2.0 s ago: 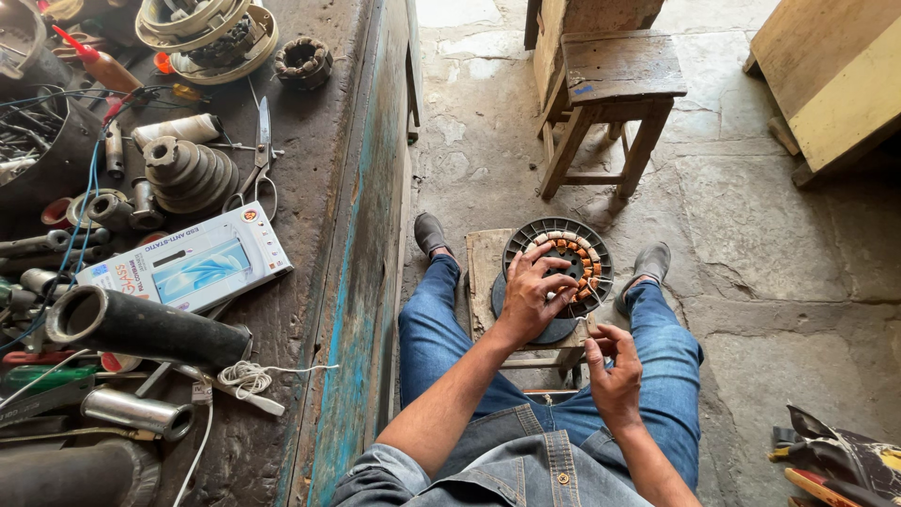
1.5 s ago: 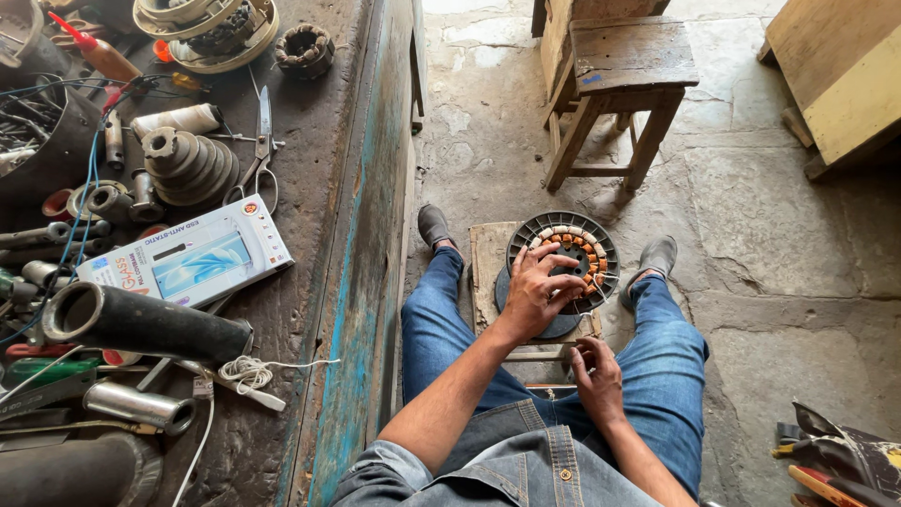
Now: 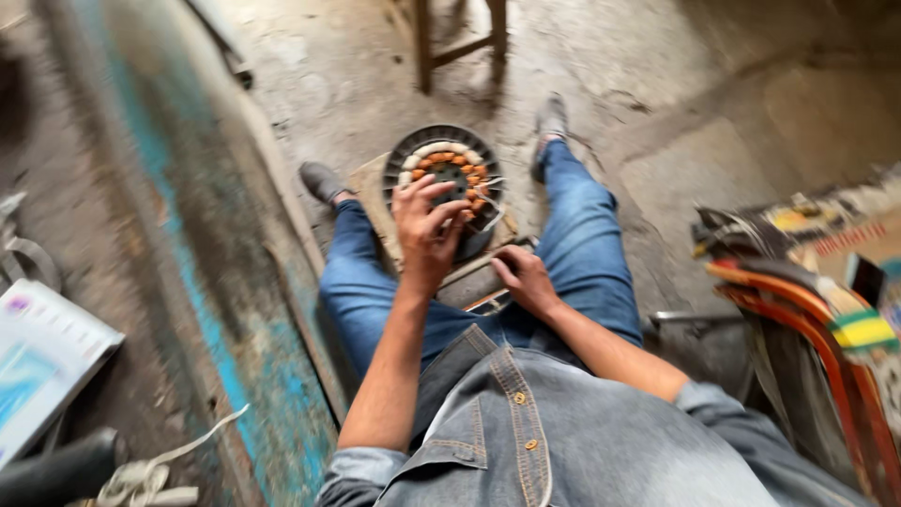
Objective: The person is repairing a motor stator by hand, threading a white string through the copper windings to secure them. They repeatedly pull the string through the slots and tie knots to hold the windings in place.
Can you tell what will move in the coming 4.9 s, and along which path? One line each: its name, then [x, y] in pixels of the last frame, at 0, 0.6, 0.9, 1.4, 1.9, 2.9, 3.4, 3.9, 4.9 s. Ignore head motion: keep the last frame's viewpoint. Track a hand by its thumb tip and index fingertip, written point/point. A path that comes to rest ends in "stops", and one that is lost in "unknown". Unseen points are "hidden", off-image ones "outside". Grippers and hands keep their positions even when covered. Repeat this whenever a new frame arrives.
white binding string: [487, 214] [490, 210] [484, 221] [497, 205] [488, 213] [483, 248] [485, 251] [483, 248] [477, 243]
left hand: [465, 211]/[464, 203] [471, 246]/[467, 242] [476, 232]/[482, 233] [479, 238]/[485, 242] [493, 251]/[497, 258] [460, 220]/[455, 213] [485, 254]/[490, 254] [483, 276]/[488, 290] [484, 287]/[483, 297]
right hand: [490, 256]/[493, 254] [499, 227]/[502, 225] [483, 241]/[487, 236] [503, 220]/[503, 217] [480, 233]/[479, 238] [510, 291]/[528, 299] [522, 345]/[533, 341] [516, 250]/[521, 234] [463, 180]/[468, 170]

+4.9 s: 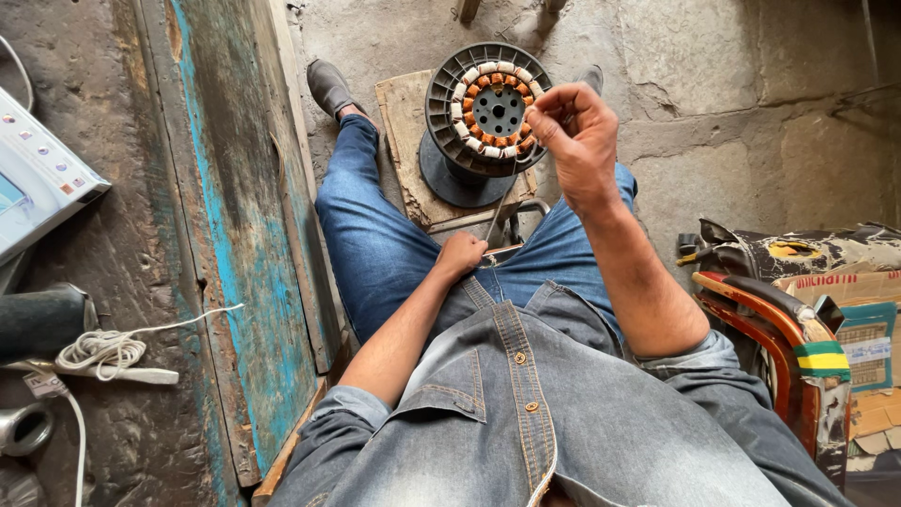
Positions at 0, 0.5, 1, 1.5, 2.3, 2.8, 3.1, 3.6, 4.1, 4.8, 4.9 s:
white binding string: [507, 190] [511, 177] [516, 184] [514, 215] [519, 184] [514, 186] [517, 174] [516, 173] [520, 195] stops
left hand: [491, 240]/[485, 250] [479, 245]/[475, 246] [495, 231]/[492, 215] [512, 197]/[516, 169] [525, 156]/[529, 134] [516, 161]/[527, 139] [519, 161]/[519, 146] [517, 163]/[517, 147] [506, 165]/[512, 147] [504, 164]/[523, 148] [504, 164]/[521, 151]
right hand: [530, 113]/[539, 103] [543, 137]/[546, 135] [509, 214]/[500, 216] [509, 274]/[508, 267] [516, 191]/[515, 182] [517, 186]/[522, 174] [513, 180]/[516, 168] [515, 177]/[518, 174] [522, 214]/[515, 219] [538, 210]/[530, 235] [540, 210]/[532, 233]

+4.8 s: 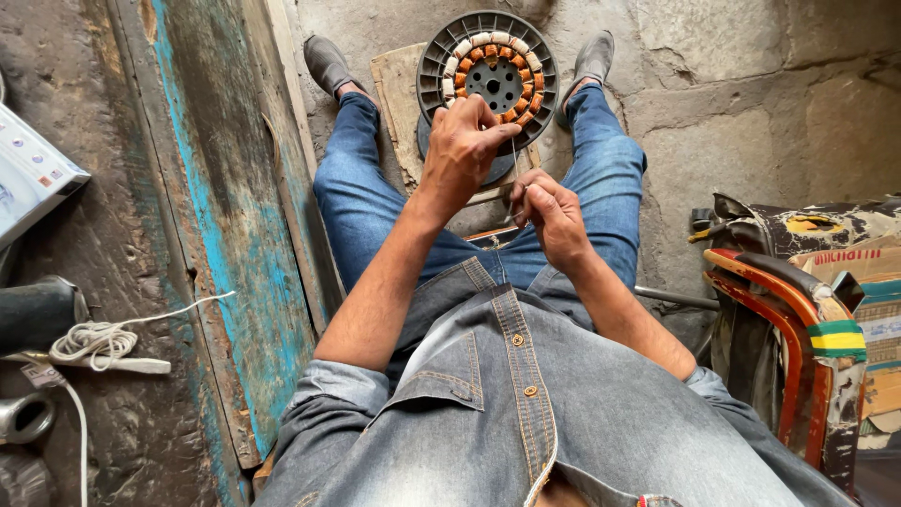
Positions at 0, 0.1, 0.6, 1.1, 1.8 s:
white binding string: [515, 175] [517, 174] [516, 190] [512, 182] [507, 221]

